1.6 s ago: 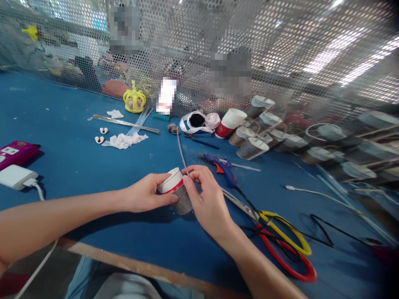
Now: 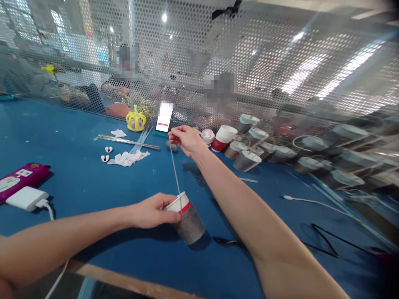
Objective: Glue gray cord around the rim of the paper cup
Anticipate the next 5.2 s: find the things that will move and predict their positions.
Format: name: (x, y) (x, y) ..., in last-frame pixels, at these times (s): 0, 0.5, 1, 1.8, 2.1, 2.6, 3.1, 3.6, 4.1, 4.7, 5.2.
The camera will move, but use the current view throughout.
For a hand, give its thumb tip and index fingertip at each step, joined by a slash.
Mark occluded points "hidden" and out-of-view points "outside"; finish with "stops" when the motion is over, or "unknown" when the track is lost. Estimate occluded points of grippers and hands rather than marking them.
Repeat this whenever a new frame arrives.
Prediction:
cord-wrapped paper cup with red stripe: (187, 218) (189, 210) (183, 199) (177, 189) stops
gray cord: (174, 164) (166, 165) stops
blue hot glue gun: (219, 178) (219, 178) (222, 167) (220, 188) (218, 200) (218, 202) (219, 202) (219, 202) (218, 204) (221, 200) (222, 200)
left hand: (188, 220)/(190, 219) (185, 211)/(186, 212) (176, 203)/(175, 205) (175, 195)/(175, 198) (175, 195)/(175, 198) (176, 195)/(175, 197) (176, 195)/(176, 196) (175, 195)/(175, 196) (175, 195)/(175, 197) stops
right hand: (169, 132)/(169, 135) (203, 156)/(207, 162) (223, 180)/(230, 177) unknown

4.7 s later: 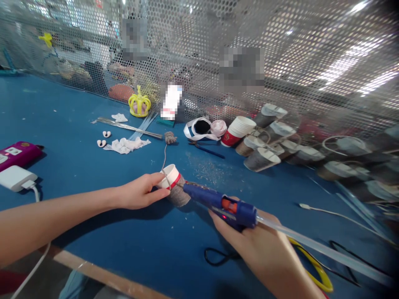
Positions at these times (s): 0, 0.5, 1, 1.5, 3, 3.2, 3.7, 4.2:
blue hot glue gun: (224, 205) (226, 205) (229, 196) (228, 195) (228, 195) (229, 199) (222, 207) (225, 189)
right hand: (220, 206)/(215, 213) (220, 205)/(214, 212) (219, 200)/(215, 209) (218, 204)/(216, 215) (218, 200)/(216, 213) (218, 203)/(217, 213) (213, 207)/(208, 213) (211, 196)/(216, 204)

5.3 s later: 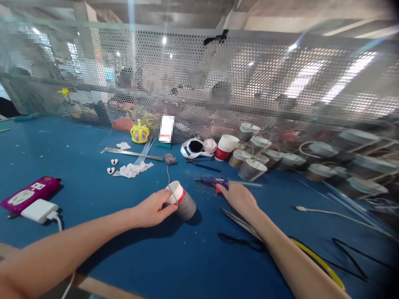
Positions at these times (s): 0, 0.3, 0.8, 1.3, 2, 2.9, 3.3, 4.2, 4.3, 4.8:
cord-wrapped paper cup with red stripe: (182, 201) (181, 206) (184, 202) (188, 210) (188, 212) (187, 202) (178, 201) (171, 199) (167, 191) (167, 193)
gray cord: (168, 173) (168, 173) (170, 175) (181, 179) (176, 175) (175, 173) (174, 172) (172, 167) stops
blue hot glue gun: (217, 183) (225, 188) stops
left hand: (176, 206)/(177, 205) (177, 208)/(176, 212) (178, 206)/(178, 207) (181, 213)/(183, 214) (180, 214)/(182, 217) (178, 199)/(172, 179) (188, 210)/(191, 193) (174, 206)/(180, 199) (171, 195)/(175, 190) (174, 195)/(174, 190)
right hand: (217, 182)/(223, 191) (172, 189)/(178, 190) (184, 184)/(185, 191) (195, 187)/(199, 193) (192, 188)/(191, 195) (198, 183)/(197, 194) (191, 190)/(188, 193) (194, 187)/(193, 190) (205, 186)/(202, 188) (231, 208)/(238, 209)

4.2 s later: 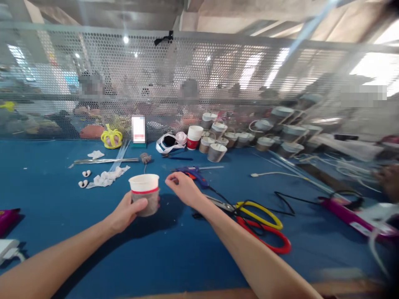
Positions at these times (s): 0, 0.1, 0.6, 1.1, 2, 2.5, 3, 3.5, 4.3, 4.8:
cord-wrapped paper cup with red stripe: (145, 194) (142, 188) (143, 190) (145, 192) (145, 194) (147, 193) (147, 186) (140, 180) stops
blue hot glue gun: (192, 174) (192, 174) (192, 174) (207, 172) (197, 169) stops
scissors with red and yellow handles: (247, 218) (247, 218) (247, 218) (247, 218) (247, 218) (244, 222) (188, 193) (167, 190) stops
left hand: (148, 200)/(156, 192) (145, 191)/(151, 186) (149, 190)/(151, 185) (150, 194)/(152, 187) (151, 196)/(152, 189) (151, 195)/(153, 189) (148, 185)/(150, 181) (144, 179)/(146, 175) stops
right hand: (169, 178)/(168, 181) (176, 175)/(175, 178) (204, 188)/(210, 188) (215, 180)/(218, 177) (251, 189)/(240, 187) (250, 230)/(235, 203) (207, 189)/(192, 179) (169, 198)/(173, 179) (169, 198)/(172, 183) (168, 200)/(170, 185)

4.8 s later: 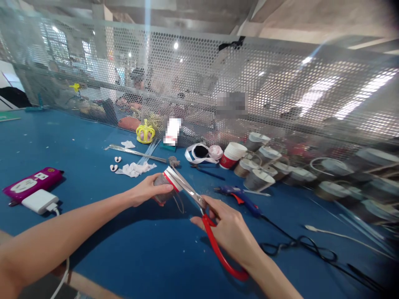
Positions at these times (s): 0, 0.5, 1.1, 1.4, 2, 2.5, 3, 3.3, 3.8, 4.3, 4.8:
left hand: (173, 186)/(174, 184) (174, 185)/(172, 182) (177, 193)/(173, 184) (175, 191)/(171, 181) (171, 178)/(173, 184) (172, 180)/(171, 179) (166, 170)/(175, 188) (169, 177)/(174, 184) (171, 178)/(172, 183) (165, 169)/(174, 187) (170, 177)/(174, 181)

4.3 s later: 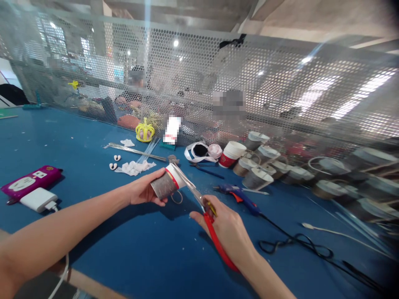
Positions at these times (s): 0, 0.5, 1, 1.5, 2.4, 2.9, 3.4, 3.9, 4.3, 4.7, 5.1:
left hand: (164, 167)/(174, 185) (170, 176)/(173, 179) (164, 167)/(174, 186) (170, 177)/(173, 183) (173, 183)/(174, 183) (173, 182)/(172, 178) (168, 174)/(176, 184) (170, 177)/(172, 183) (170, 177)/(172, 181) (173, 183)/(174, 182) (169, 174)/(173, 177)

